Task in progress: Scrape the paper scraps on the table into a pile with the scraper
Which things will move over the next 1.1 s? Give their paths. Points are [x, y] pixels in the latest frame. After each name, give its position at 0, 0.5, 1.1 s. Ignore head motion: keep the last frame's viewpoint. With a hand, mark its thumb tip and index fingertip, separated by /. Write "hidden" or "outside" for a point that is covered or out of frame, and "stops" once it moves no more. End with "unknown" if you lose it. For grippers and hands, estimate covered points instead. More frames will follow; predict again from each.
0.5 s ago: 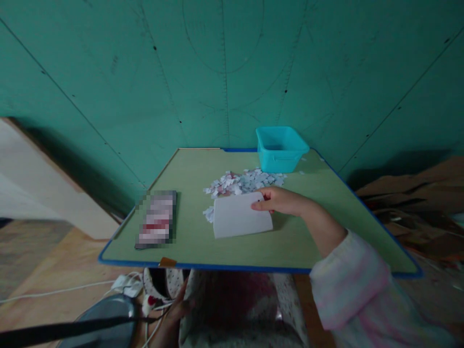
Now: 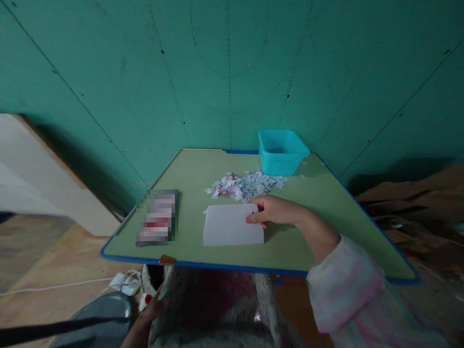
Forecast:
white plastic scraper: [233, 224] [228, 233] [222, 242]
left hand: [172, 303]/[175, 279] [180, 301]/[183, 281] [186, 301]/[186, 276]
right hand: [246, 221]/[251, 220] [242, 234]/[242, 229] [239, 244]/[239, 238]

